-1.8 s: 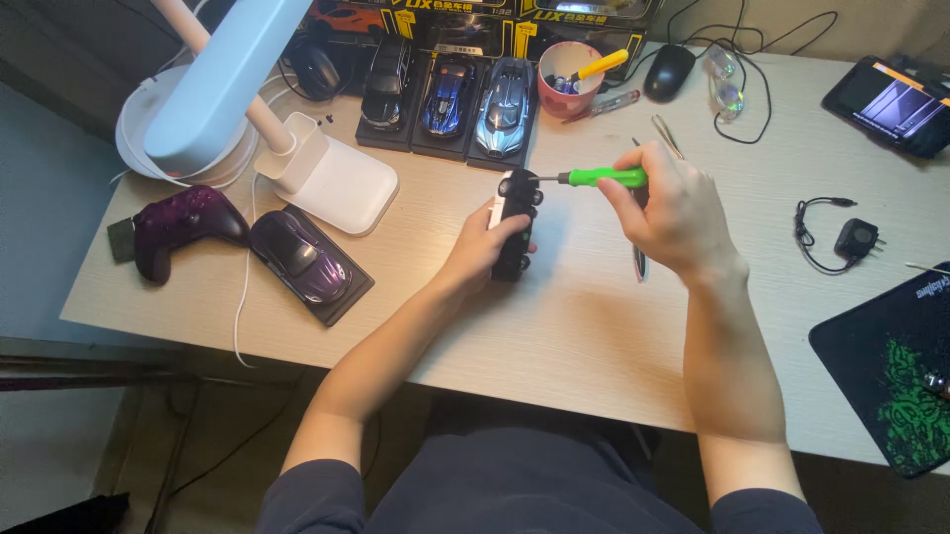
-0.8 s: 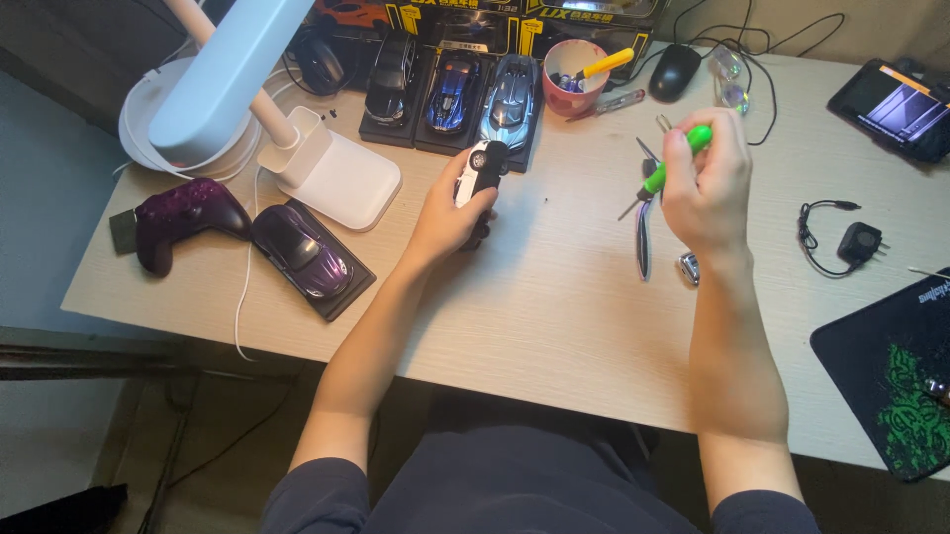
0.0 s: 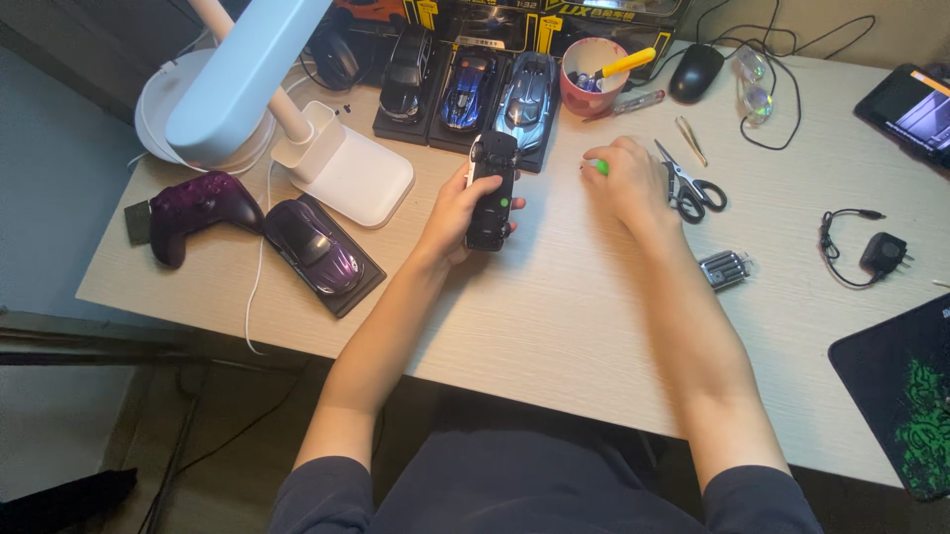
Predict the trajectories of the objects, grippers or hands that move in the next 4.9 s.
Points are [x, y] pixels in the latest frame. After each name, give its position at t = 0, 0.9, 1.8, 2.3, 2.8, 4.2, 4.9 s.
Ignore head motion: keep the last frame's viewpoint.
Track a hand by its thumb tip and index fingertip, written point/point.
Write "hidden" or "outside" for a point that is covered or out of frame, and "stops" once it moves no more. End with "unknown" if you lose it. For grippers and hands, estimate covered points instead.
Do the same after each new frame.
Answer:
white toy car with black underside: [490, 191] [504, 203] [513, 203] [514, 207] [529, 235] stops
green-handled screwdriver: [598, 166] [598, 158] [570, 186] [579, 178] [597, 191] [646, 169] [602, 199]
left hand: [504, 176]/[505, 165] [513, 176]/[513, 170] [534, 199]/[523, 174] [531, 198]/[522, 175] [547, 213]/[546, 198] [544, 211]/[542, 201] [545, 215]/[537, 198]
right hand: [583, 165]/[586, 160] [569, 156]/[573, 154] [534, 174]/[538, 175] [534, 170]/[552, 165] [552, 191]/[552, 182] [644, 148]/[650, 164] [585, 195]/[598, 190]

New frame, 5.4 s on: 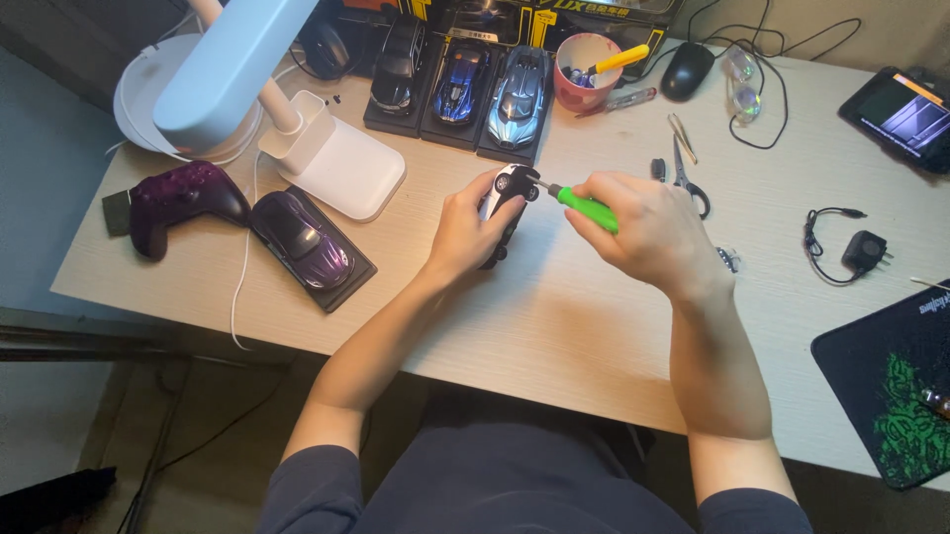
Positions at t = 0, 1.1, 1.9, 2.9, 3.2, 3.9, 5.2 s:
white toy car with black underside: [506, 211] [493, 189] [490, 182] [481, 179] [486, 179] [488, 176] [476, 177]
green-handled screwdriver: [574, 202] [562, 189] [565, 185] [557, 181] [560, 182] [559, 191] [555, 171]
left hand: [523, 197]/[512, 170] [507, 190]/[496, 153] [501, 185]/[495, 150] [494, 180]/[484, 145] [497, 186]/[490, 149] [498, 180]/[494, 143] [492, 175]/[479, 138]
right hand: [571, 211]/[583, 199] [570, 191]/[580, 206] [569, 192]/[578, 182] [570, 196]/[579, 184] [567, 193]/[579, 188] [559, 187]/[560, 220] [578, 186]/[592, 179]

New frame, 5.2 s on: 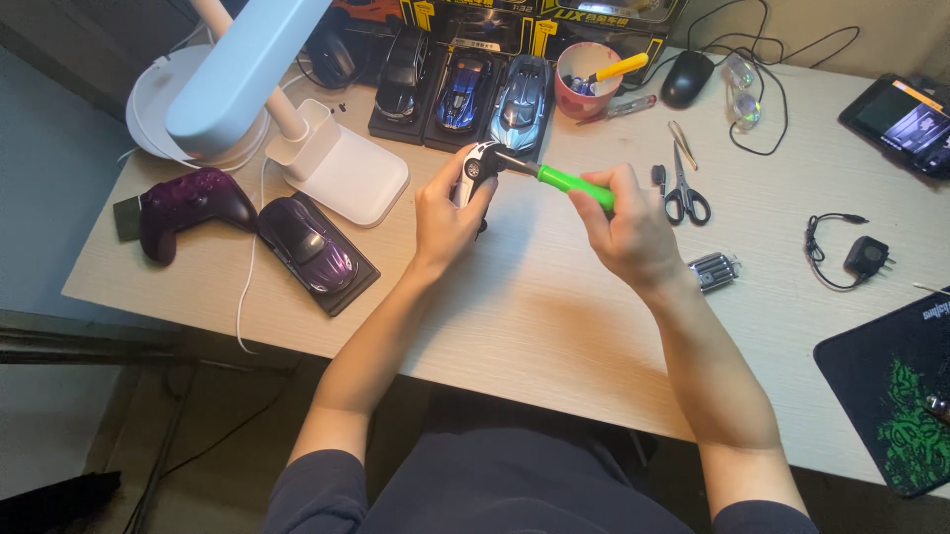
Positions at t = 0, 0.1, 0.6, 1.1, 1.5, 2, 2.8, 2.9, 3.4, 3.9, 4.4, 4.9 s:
white toy car with black underside: [478, 184] [481, 188] [474, 186] [492, 202] [481, 194] [511, 214] [502, 211] [521, 228] [545, 245] [535, 241] [534, 249] [534, 249]
green-handled screwdriver: [555, 178] [556, 183] [553, 180] [564, 198] [605, 145] [570, 173] [614, 157] [623, 153] [633, 148] [616, 152] [579, 164] [630, 142]
left hand: [494, 181]/[481, 146] [497, 185]/[482, 148] [494, 182]/[478, 146] [513, 194]/[500, 159] [496, 185]/[484, 153] [524, 211]/[551, 197] [512, 182]/[512, 189] [542, 219]/[530, 209] [556, 239]/[542, 213] [547, 233]/[529, 229] [554, 221]/[561, 210] [518, 212]/[522, 206]
right hand: [578, 193]/[591, 186] [581, 190]/[595, 202] [571, 198]/[603, 199] [579, 216]/[596, 186] [625, 159]/[614, 152] [576, 183]/[552, 192] [593, 172]/[584, 180] [607, 167]/[598, 175] [615, 163]/[609, 173] [604, 168]/[593, 177] [572, 185]/[566, 197] [607, 167]/[606, 180]

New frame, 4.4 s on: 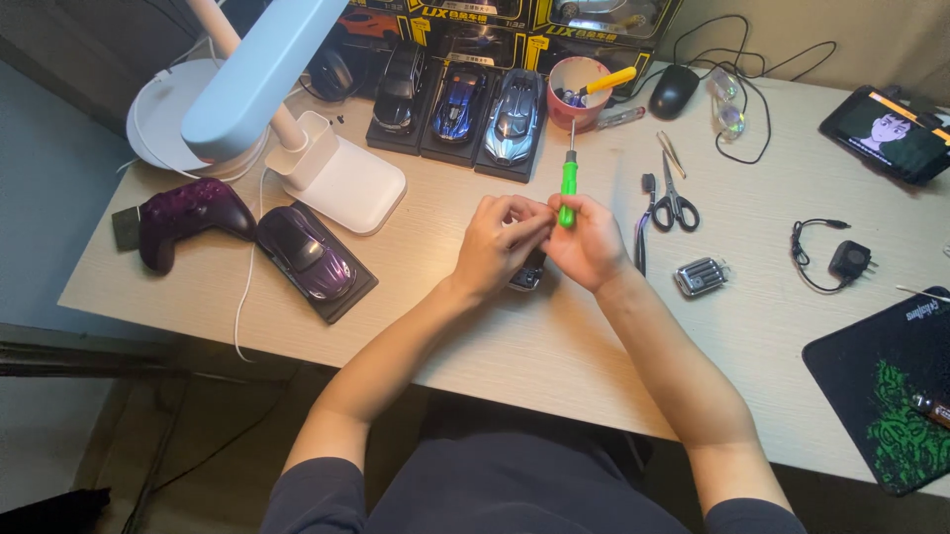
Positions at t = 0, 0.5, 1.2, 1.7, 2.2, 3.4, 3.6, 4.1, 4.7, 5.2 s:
green-handled screwdriver: [570, 174] [619, 152] [575, 178] [571, 182] stops
left hand: [547, 228]/[553, 218] [512, 220]/[516, 214] [512, 238]/[519, 229] [511, 244]/[520, 238] [509, 244]/[518, 244] [503, 248]/[502, 252] [503, 242]/[504, 246] [501, 248]/[511, 247] [501, 249]/[513, 248] [502, 241]/[508, 248]
right hand: [564, 194]/[559, 205] [598, 176]/[597, 189] [553, 218]/[558, 214] [545, 225]/[555, 216] stops

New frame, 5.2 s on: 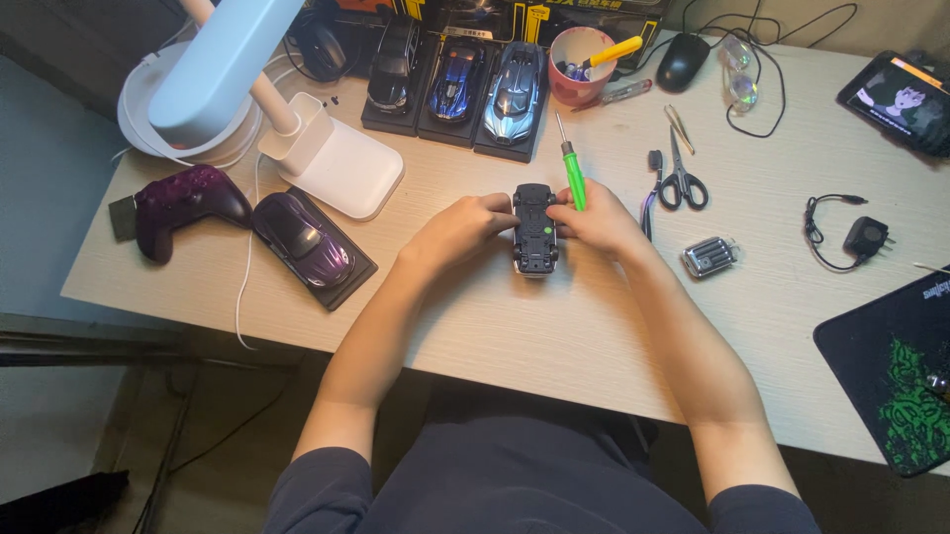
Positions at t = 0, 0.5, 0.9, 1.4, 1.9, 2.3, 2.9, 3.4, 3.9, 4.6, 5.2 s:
white toy car with black underside: [534, 230] [534, 230] [535, 229] [536, 233] [536, 233] [536, 233] [536, 233] [537, 232] [550, 202] [552, 193] [553, 194]
green-handled screwdriver: [572, 163] [570, 163] [571, 163] [578, 152] [555, 183] [530, 201] [531, 202] [542, 183] [560, 168] [555, 178] [550, 184]
left hand: [502, 223]/[510, 231] [502, 224]/[506, 234] [499, 229]/[506, 235] [511, 213]/[515, 214] [520, 193]/[524, 190] [524, 198]/[525, 194] [530, 202]/[534, 197] [534, 228]/[513, 246] [536, 202]/[528, 207] [534, 203]/[531, 199] [538, 204]/[534, 197]
right hand: [546, 210]/[555, 198] [545, 210]/[557, 200] [547, 211]/[559, 202] [555, 191]/[572, 187] [539, 187]/[540, 192] [530, 201]/[528, 189] [537, 196]/[535, 194] [545, 209]/[546, 216] [551, 194]/[552, 189] [552, 198]/[556, 192] [549, 203]/[556, 200]

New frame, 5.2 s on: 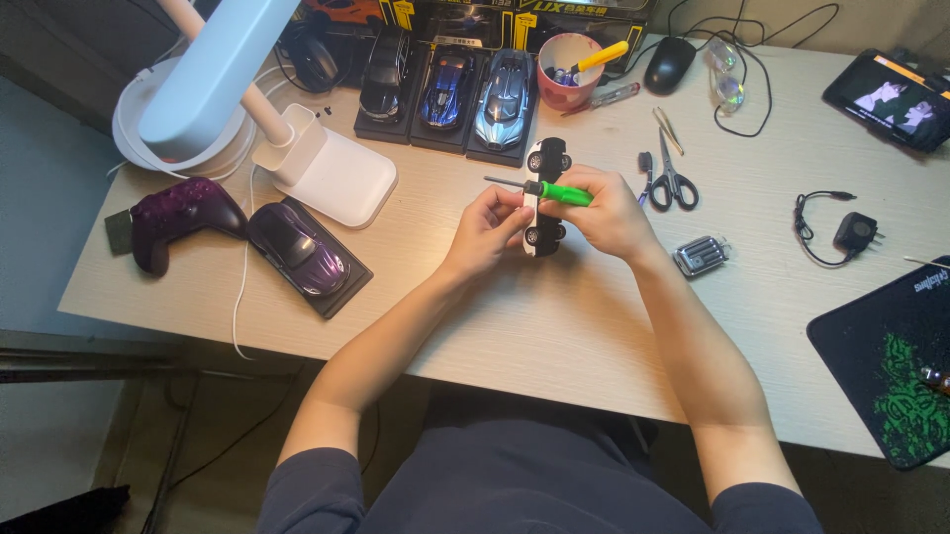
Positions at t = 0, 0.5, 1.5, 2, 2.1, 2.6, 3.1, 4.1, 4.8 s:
green-handled screwdriver: [542, 188] [541, 185] [559, 173] [557, 172] [558, 172] [610, 121] [622, 160] [597, 176] [596, 181]
left hand: [531, 209]/[527, 202] [535, 211]/[529, 204] [543, 220]/[537, 183] [534, 219]/[537, 189] [534, 219]/[537, 190] [522, 203]/[537, 187] [518, 204]/[536, 191] [533, 212]/[549, 197] [533, 212]/[548, 197]
right hand: [541, 207]/[548, 204] [539, 210]/[545, 203] [541, 215]/[555, 197] [542, 212]/[557, 196] [541, 211]/[556, 196] [647, 147]/[624, 151] [646, 160]/[665, 139] [602, 171]/[621, 147] [601, 171]/[626, 160]

